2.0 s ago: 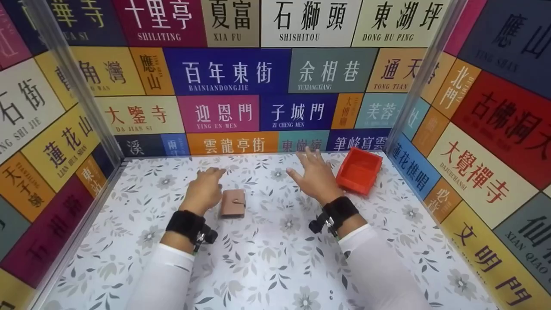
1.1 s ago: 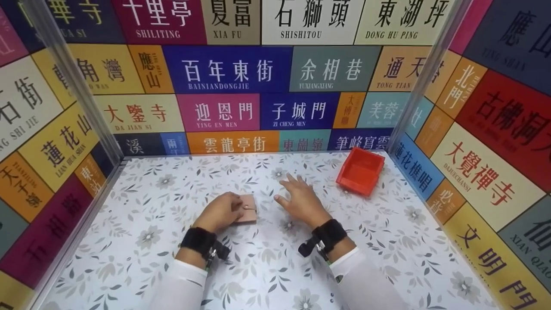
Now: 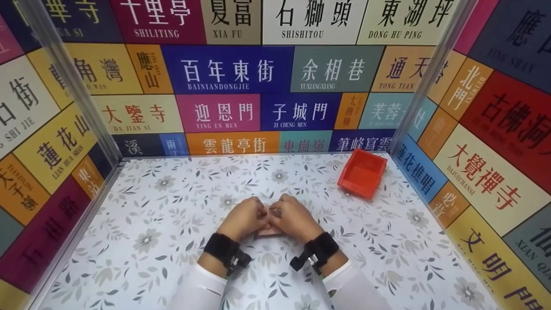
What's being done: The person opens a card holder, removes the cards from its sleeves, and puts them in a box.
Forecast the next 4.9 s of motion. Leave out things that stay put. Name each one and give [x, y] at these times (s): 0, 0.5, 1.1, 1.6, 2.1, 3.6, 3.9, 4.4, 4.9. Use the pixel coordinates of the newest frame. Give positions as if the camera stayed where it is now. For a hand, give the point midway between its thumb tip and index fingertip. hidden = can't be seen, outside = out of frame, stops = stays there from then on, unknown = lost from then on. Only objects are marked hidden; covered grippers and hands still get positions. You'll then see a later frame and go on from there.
left hand: [274, 218] [275, 218] [275, 217] [274, 216] [274, 216] [271, 201] [265, 201] [259, 202] [259, 208]
right hand: [275, 211] [276, 215] [279, 212] [287, 210] [289, 213] [283, 200] [284, 200] [295, 203] [294, 207]

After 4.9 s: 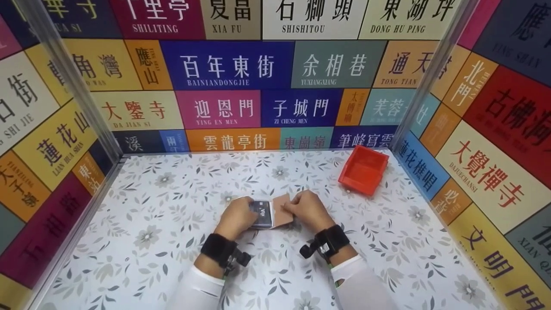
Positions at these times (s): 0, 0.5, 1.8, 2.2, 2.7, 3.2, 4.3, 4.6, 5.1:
black VIP card: [261, 214] [264, 214] [265, 215] [268, 216] [270, 215] [270, 215] [272, 214] [274, 213] [283, 209]
left hand: [259, 204] [266, 209] [269, 216] stops
right hand: [294, 204] [291, 203] [282, 208] [284, 207] [283, 204] [282, 206] [282, 205] [282, 205] [290, 200]

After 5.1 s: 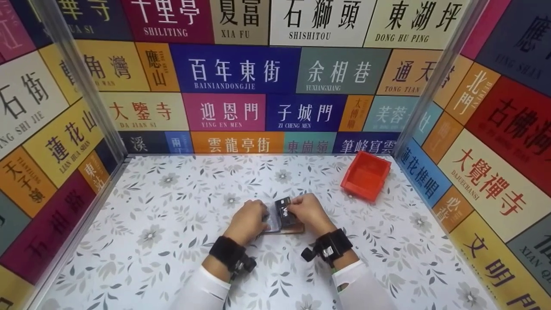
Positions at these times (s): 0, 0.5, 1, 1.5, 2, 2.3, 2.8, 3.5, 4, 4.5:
black VIP card: [286, 212] [299, 192] [322, 181] [344, 172] [355, 175] [355, 174] [353, 180] hidden hidden [362, 185]
right hand: [293, 204] [309, 184] [332, 173] [354, 170] [366, 174] [367, 172] [367, 176] [360, 183] [355, 180] [314, 177]

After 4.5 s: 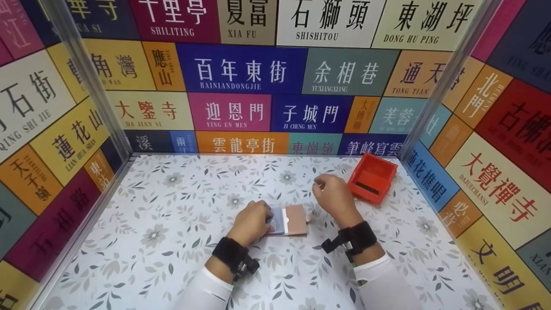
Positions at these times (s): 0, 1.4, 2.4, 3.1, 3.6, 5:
right hand: [320, 179] [302, 217] [295, 213] [288, 214] [299, 207] [294, 212]

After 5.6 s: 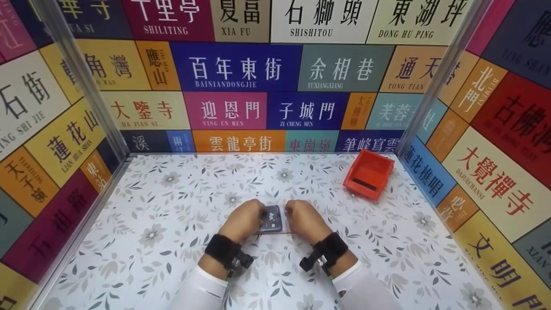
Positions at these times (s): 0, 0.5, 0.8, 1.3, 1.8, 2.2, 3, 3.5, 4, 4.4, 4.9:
black VIP card: [272, 218] [274, 218] [273, 217] [274, 217] [275, 217] [275, 217] [276, 217] [276, 216] [278, 215] [282, 215] [292, 210]
right hand: [291, 209] [293, 210] [291, 210] [289, 206] [289, 205] [288, 206] [287, 206] [285, 208] [287, 208] [291, 207] [300, 201]

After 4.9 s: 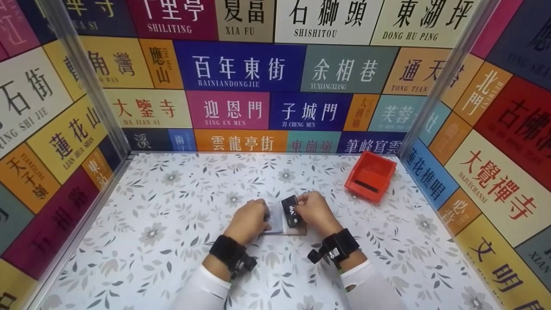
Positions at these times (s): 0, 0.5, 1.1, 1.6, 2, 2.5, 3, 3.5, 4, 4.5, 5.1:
black VIP card: [293, 211] [310, 190] [347, 177] [362, 182] [362, 184] [359, 184] [357, 184] hidden hidden hidden hidden
right hand: [301, 202] [321, 183] [357, 173] [371, 177] [370, 182] [367, 181] [365, 184] [361, 185] [362, 186] [361, 190] [347, 183]

